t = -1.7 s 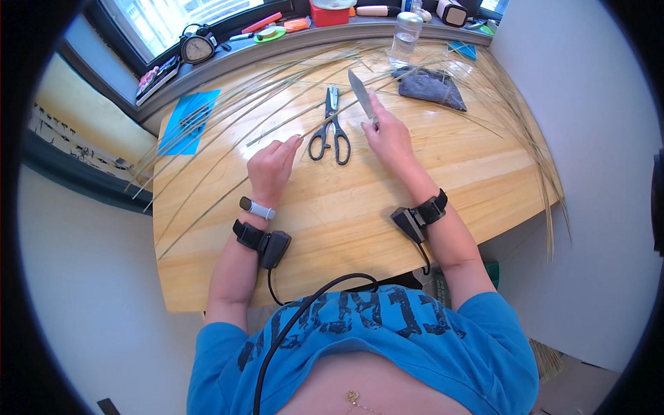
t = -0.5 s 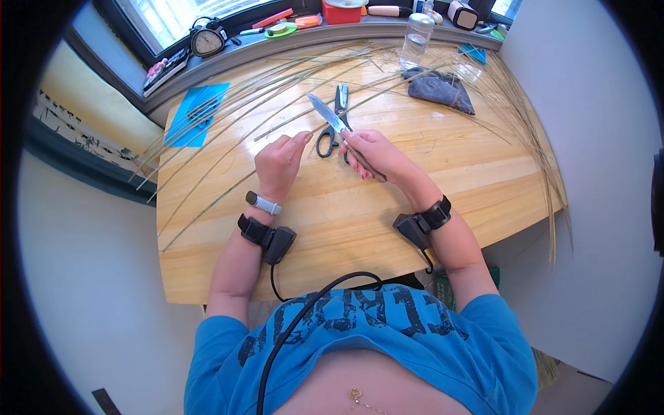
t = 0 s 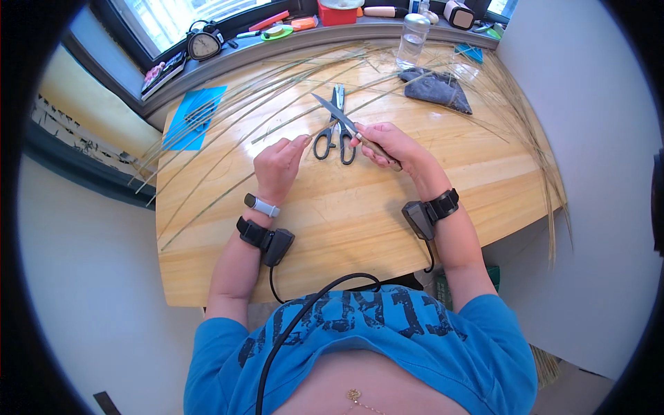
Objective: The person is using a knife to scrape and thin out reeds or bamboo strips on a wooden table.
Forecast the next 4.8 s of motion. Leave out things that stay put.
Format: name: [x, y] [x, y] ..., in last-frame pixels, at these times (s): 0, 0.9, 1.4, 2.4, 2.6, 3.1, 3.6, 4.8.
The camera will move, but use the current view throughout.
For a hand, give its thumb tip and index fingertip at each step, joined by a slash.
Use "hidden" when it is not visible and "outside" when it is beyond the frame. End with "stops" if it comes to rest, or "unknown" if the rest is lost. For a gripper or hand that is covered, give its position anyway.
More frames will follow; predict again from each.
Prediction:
knife with wooden handle: [355, 132] [358, 123] [342, 138] [337, 137] [364, 130] [377, 107] [386, 109] [356, 119]
right hand: [359, 125]/[354, 146] [361, 123]/[357, 142] [344, 150]/[355, 146] [337, 139]/[340, 158] [366, 116]/[361, 142] [382, 109]/[383, 121] [384, 112]/[392, 120] [353, 125]/[363, 131]

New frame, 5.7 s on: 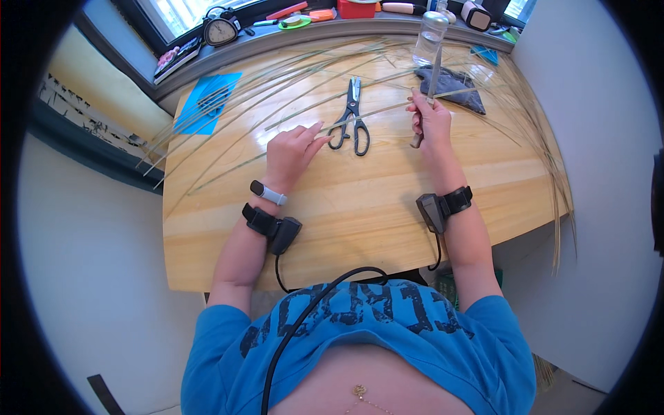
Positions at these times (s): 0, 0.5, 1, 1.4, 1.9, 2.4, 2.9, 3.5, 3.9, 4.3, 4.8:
knife with wooden handle: [430, 100] [377, 114] [365, 115] [365, 118] [398, 104] [346, 130] [372, 110] [385, 103] [420, 98] [360, 119] [392, 111]
long thin bamboo strip: [348, 121] [348, 122] [343, 123] [341, 124] [340, 122] [342, 124] [343, 120] [350, 124] [368, 113] [371, 107] [372, 105]
left hand: [324, 138]/[321, 126] [324, 136]/[323, 132] [324, 137]/[322, 133] [323, 137]/[322, 136] [325, 136]/[323, 133] [328, 138]/[325, 135] [325, 136]/[323, 133] [336, 142]/[333, 132] [317, 135]/[316, 137] [322, 136]/[320, 143] [323, 135]/[323, 144]
right hand: [415, 91]/[413, 100] [382, 112]/[388, 125] [370, 114]/[380, 127] [369, 120]/[378, 132] [398, 101]/[400, 119] [352, 129]/[363, 136] [369, 115]/[379, 127] [390, 97]/[379, 110] [422, 91]/[411, 100] [365, 120]/[373, 128] [394, 108]/[397, 117]

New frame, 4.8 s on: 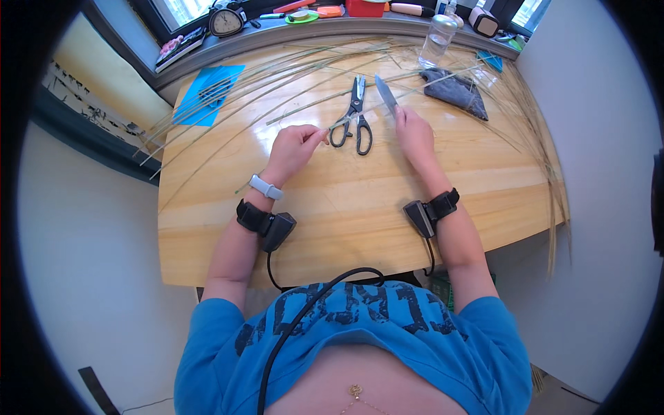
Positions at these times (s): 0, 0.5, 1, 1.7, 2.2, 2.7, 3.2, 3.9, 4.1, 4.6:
knife with wooden handle: [395, 112] [348, 133] [380, 113] [364, 123] [371, 120] [381, 107] [395, 110] [349, 130] [386, 116] [366, 121]
long thin bamboo strip: [376, 105] [376, 109] [378, 101] [378, 104] [379, 102] [396, 100] [407, 106] [410, 100] stops
left hand: [325, 133]/[324, 142] [328, 136]/[327, 144] [325, 134]/[329, 145] [329, 132]/[334, 145] [328, 134]/[334, 146] [343, 142]/[348, 155] [303, 130]/[306, 143] [313, 134]/[317, 145] [315, 132]/[319, 143] [318, 131]/[324, 142]
right hand: [397, 109]/[400, 118] [353, 132]/[360, 138] [374, 117]/[380, 124] [367, 124]/[375, 131] [372, 115]/[379, 124] [386, 103]/[375, 113] [401, 104]/[397, 115] [355, 131]/[359, 137] [380, 115]/[384, 123] [369, 123]/[376, 132]

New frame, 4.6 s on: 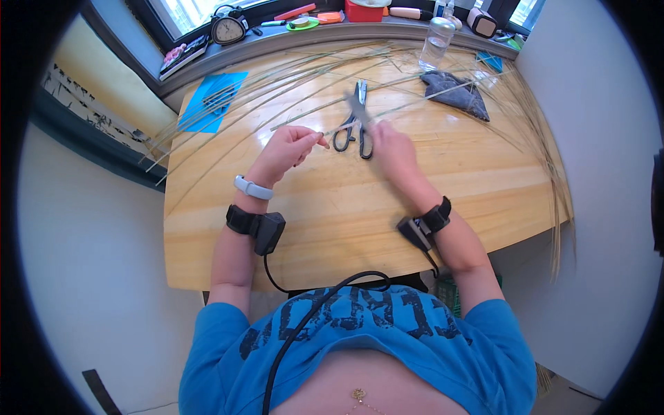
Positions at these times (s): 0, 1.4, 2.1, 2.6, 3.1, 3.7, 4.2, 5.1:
knife with wooden handle: [369, 126] [389, 115] [381, 121] [375, 128] [410, 109] [443, 103] [439, 103] [458, 108]
long thin bamboo strip: [415, 102] [415, 105] [423, 101] [422, 99] [417, 97] [421, 105] [418, 102] [372, 89]
left hand: [323, 136]/[328, 147] [320, 149]/[321, 158] [327, 143]/[329, 151] [324, 144]/[328, 151] [309, 146]/[312, 152] [299, 121]/[298, 135] [304, 124]/[300, 136] [220, 103]/[234, 119]
right hand: [372, 128]/[380, 136] [391, 111]/[384, 119] [373, 122]/[377, 130] [378, 126]/[380, 130] [410, 102]/[402, 110] [432, 95]/[430, 101] [425, 93]/[423, 99] [455, 92]/[443, 94]

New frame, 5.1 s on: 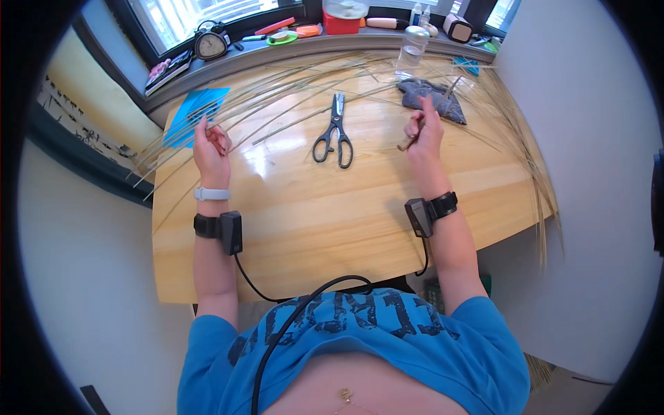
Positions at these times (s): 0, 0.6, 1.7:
knife with wooden handle: [433, 112] [436, 123] [370, 140]
long thin bamboo strip: [348, 100] [330, 104] [217, 193]
left hand: [203, 119]/[216, 133] [178, 126]/[188, 143] [315, 156]/[324, 140]
right hand: [429, 97]/[417, 100] [450, 97]/[432, 96] [355, 131]/[353, 139]

